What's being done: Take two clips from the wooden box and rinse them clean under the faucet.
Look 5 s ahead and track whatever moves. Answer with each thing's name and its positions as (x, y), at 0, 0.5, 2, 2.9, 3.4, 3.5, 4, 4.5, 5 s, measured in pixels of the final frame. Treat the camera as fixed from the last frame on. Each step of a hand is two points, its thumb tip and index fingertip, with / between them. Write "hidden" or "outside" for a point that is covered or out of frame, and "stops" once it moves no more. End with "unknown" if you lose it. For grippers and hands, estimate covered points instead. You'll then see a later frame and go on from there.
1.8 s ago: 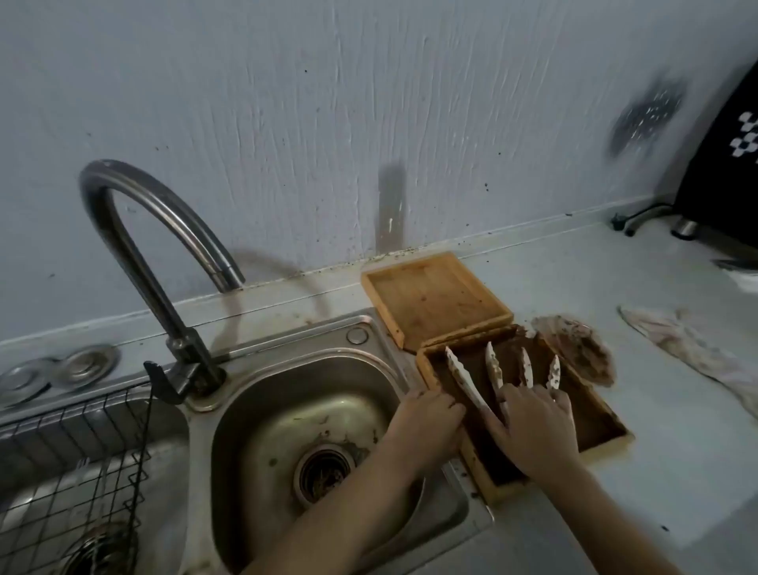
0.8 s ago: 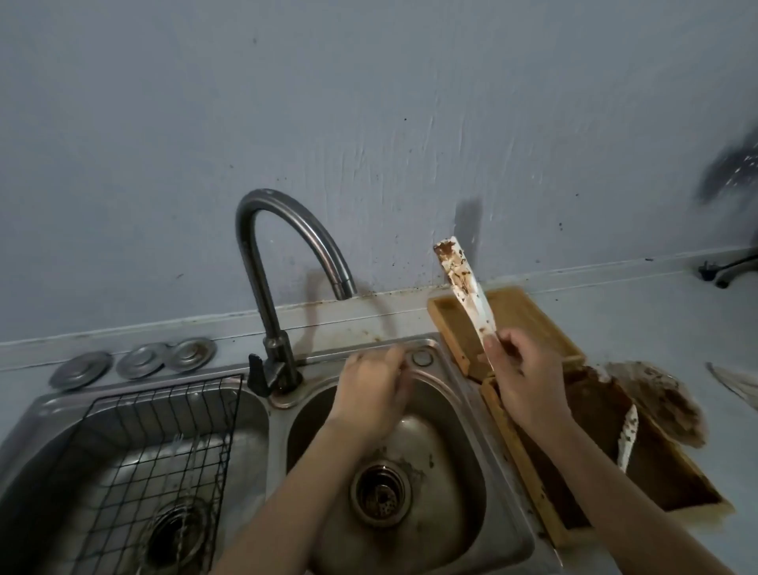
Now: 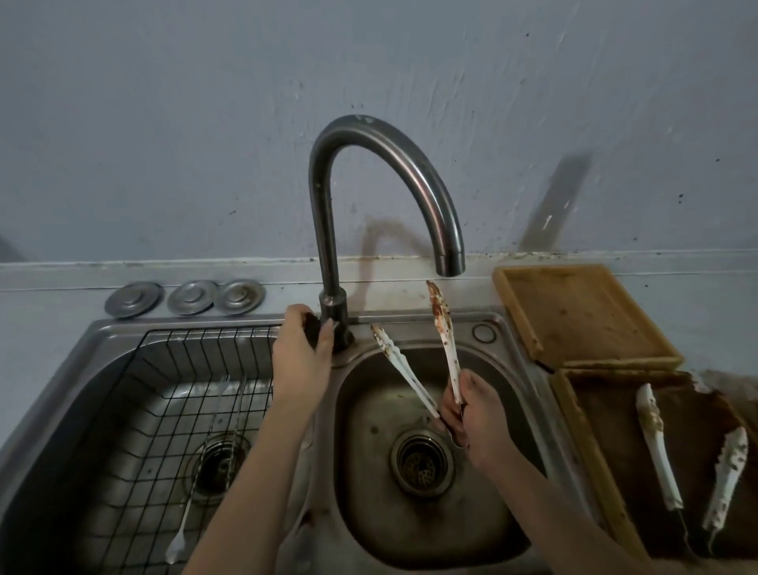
white plastic tongs: (431, 368) (428, 367) (426, 364) (388, 375) (421, 374) (422, 386) (442, 402) stops
left hand: (327, 319)/(316, 317) (315, 327)/(315, 333) (320, 343)/(303, 325) (401, 375)/(414, 372) (433, 376)/(439, 368) (435, 387)/(435, 375) (440, 390)/(459, 397) (417, 384)/(460, 403) (454, 403)/(460, 400)
right hand: (459, 370)/(453, 399) (453, 365)/(444, 391) (446, 363)/(432, 384) (409, 385)/(404, 406) (438, 365)/(442, 391) (442, 373)/(450, 404) (462, 390)/(466, 404) (466, 397)/(472, 421) (468, 399)/(474, 417)

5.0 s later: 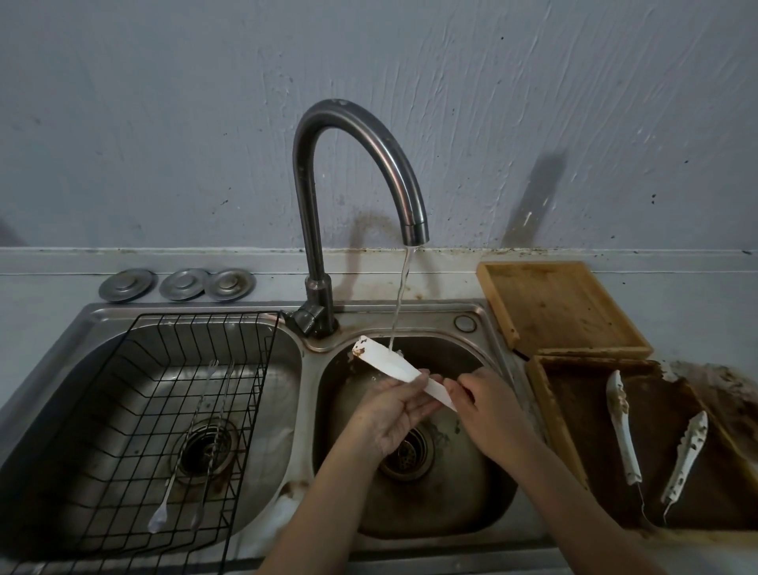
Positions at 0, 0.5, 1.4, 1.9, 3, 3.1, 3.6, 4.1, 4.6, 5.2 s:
white plastic tongs: (417, 378) (420, 370) (428, 380) (425, 378) (447, 368) (450, 365) (452, 356) (455, 352) (458, 365) (453, 366)
left hand: (428, 379)/(434, 376) (422, 363)/(437, 369) (371, 345)/(392, 357) (380, 352)/(393, 362) (375, 346)/(388, 346) (377, 345)/(395, 350) (394, 359)/(395, 341) (381, 364)/(398, 347) (392, 369)/(399, 367) (385, 370)/(393, 365)
right hand: (442, 376)/(448, 394) (432, 360)/(450, 381) (451, 377)/(463, 417) (446, 374)/(456, 408) (451, 388)/(469, 362) (455, 390)/(478, 351) (463, 385)/(487, 348) (482, 378)/(493, 346) (493, 389)/(496, 359) (486, 395)/(490, 363)

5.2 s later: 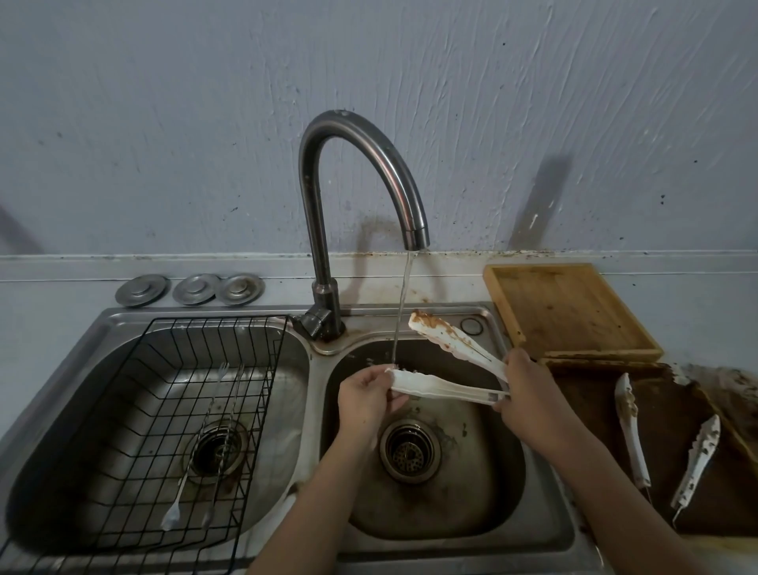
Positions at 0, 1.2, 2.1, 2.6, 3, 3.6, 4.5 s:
white plastic tongs: (458, 369) (433, 369) (446, 384) (430, 378) (444, 380) (459, 344) (383, 350)
left hand: (390, 373)/(398, 367) (390, 354)/(370, 336) (396, 379)/(402, 373) (399, 366)/(390, 356) (419, 372)/(402, 351) (401, 342)/(408, 334) (389, 360)/(402, 358)
right hand: (491, 397)/(495, 365) (465, 397)/(454, 380) (484, 402)/(476, 398) (459, 409)/(448, 402) (459, 415)/(450, 399) (449, 378)/(442, 341) (390, 348)/(389, 365)

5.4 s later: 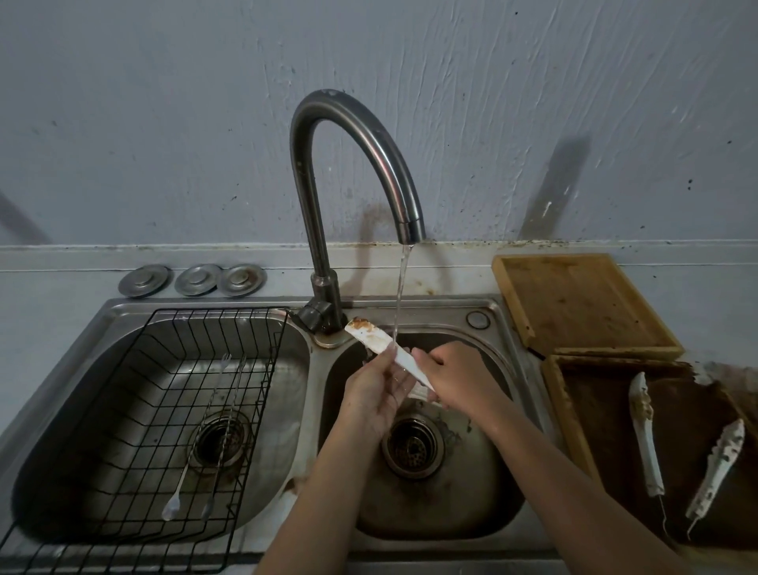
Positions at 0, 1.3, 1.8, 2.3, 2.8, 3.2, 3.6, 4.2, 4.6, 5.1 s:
white plastic tongs: (409, 364) (435, 388) (440, 394) (437, 387) (423, 378) (451, 381) (476, 359) (458, 360) (466, 371) (470, 373)
left hand: (399, 348)/(407, 351) (397, 346)/(445, 391) (384, 347)/(448, 398) (432, 385)/(447, 394) (366, 346)/(373, 346) (386, 345)/(398, 344) (397, 353)/(405, 343) (380, 347)/(393, 330) (397, 377)/(404, 342) (396, 363)/(408, 339)
right hand: (412, 348)/(425, 380) (452, 388)/(461, 412) (454, 396)/(466, 419) (459, 391)/(472, 414) (437, 398)/(455, 415) (463, 402)/(484, 428) (486, 393)/(510, 367) (469, 386)/(485, 366) (502, 373)/(509, 381) (503, 364)/(512, 373)

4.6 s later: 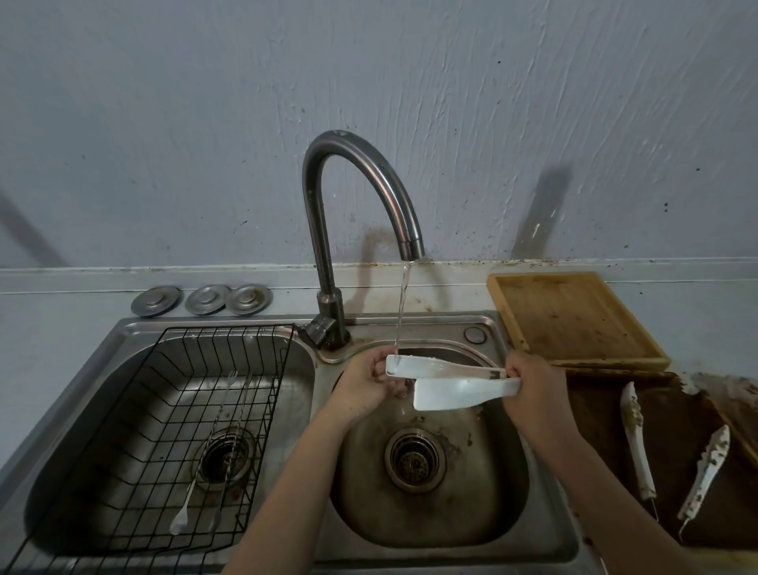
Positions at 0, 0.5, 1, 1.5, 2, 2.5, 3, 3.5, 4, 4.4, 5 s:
white plastic tongs: (464, 381) (468, 382) (466, 382) (467, 384) (467, 383) (464, 384) (460, 384) (446, 379) (430, 383) (403, 368) (398, 347)
left hand: (400, 388)/(405, 354) (398, 374)/(409, 351) (402, 370)/(403, 352) (396, 369)/(404, 356) (394, 361)/(412, 354) (388, 363)/(408, 354) (396, 365)/(406, 372) (382, 338)/(401, 343) (391, 331)/(408, 321) (372, 318)/(371, 303) (386, 364)/(400, 366)
right hand: (499, 382)/(505, 388) (499, 373)/(507, 380) (502, 377)/(502, 377) (505, 386)/(505, 379) (507, 385)/(504, 380) (505, 389)/(503, 381) (503, 384)/(502, 378) (480, 385)/(475, 389) (429, 439)/(443, 408) (418, 424)/(426, 401) (376, 298)/(390, 317)

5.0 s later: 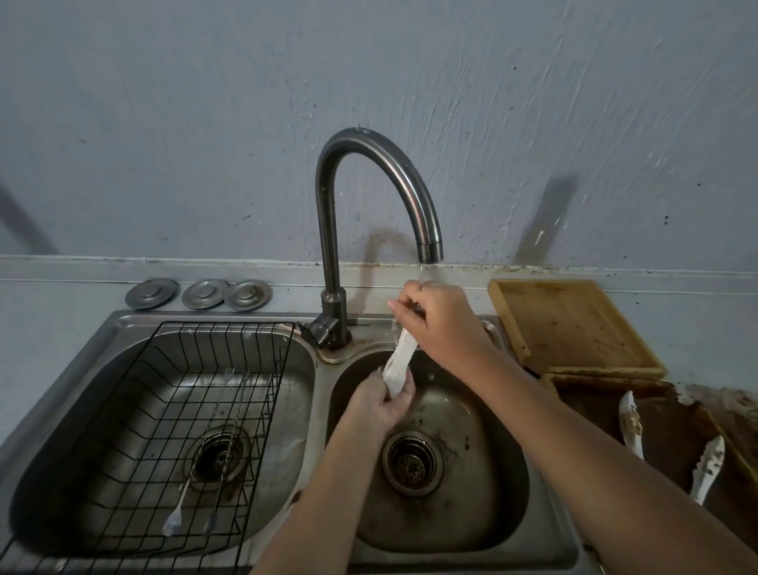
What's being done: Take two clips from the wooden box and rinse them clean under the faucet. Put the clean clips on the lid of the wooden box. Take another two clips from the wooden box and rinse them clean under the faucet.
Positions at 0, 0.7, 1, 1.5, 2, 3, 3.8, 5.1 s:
white plastic tongs: (404, 350) (408, 365) (415, 378) (422, 386) (432, 370) (426, 413) (572, 315) (577, 333)
white plastic tongs: (673, 460) (673, 460) (673, 460) (673, 460) (673, 460) (673, 460) (673, 460) (671, 442)
left hand: (390, 366)/(402, 368) (376, 357)/(386, 353) (401, 332)/(400, 336) (329, 343)/(289, 344) (310, 322)/(304, 319) (322, 332)/(315, 314) (510, 351)/(533, 327) (542, 444)/(575, 401)
right hand: (387, 299)/(400, 319) (397, 370)/(431, 353) (414, 364)/(419, 407) (425, 365)/(415, 409) (442, 347)/(420, 397) (435, 410)/(426, 405) (560, 324)/(578, 320) (645, 446)/(650, 458)

